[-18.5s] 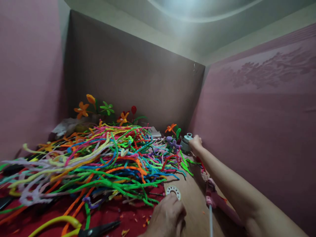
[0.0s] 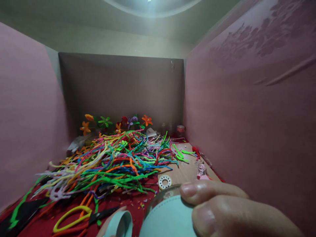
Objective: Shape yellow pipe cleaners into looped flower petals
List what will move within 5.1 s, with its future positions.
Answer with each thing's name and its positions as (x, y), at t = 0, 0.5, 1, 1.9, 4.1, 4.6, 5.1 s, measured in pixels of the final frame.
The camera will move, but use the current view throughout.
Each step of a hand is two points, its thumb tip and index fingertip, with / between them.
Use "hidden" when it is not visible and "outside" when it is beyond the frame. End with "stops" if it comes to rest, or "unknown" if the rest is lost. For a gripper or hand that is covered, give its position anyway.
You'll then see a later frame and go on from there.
glass cup with mint sleeve: (168, 216) (167, 214) (166, 228) (166, 220) outside (174, 136) (174, 137)
mint cup lid: hidden hidden (142, 236) (151, 215) (150, 230) (176, 126) (174, 131)

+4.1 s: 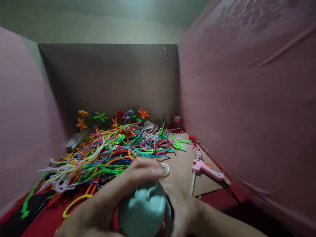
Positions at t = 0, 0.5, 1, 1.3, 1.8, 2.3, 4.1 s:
glass cup with mint sleeve: (165, 216) (175, 123) (178, 127) (177, 126) (179, 127) stops
mint cup lid: (142, 209) (177, 113) (179, 120) (178, 121) (180, 122) stops
left hand: (128, 230)/(150, 158) (170, 190)/(174, 187) (172, 205)/(175, 205) (174, 203)/(175, 207) (171, 206)/(174, 207) (169, 203)/(173, 206) (170, 205)/(173, 206)
right hand: outside/(137, 200) (172, 124)/(176, 119) (174, 128)/(183, 124) (174, 128)/(185, 124) (176, 129)/(187, 124) unknown

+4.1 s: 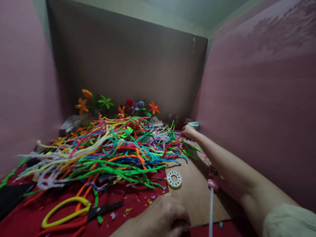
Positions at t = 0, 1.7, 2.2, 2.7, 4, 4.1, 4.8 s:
yellow and red handled scissors: (83, 213) (83, 213) (83, 213) (78, 219) outside (40, 232) (50, 216)
left hand: (187, 230)/(190, 232) (173, 187)/(175, 188) (137, 183)/(140, 184) (63, 234)/(83, 217) (36, 235)/(37, 233) (36, 235)/(37, 233) (122, 174)/(124, 177)

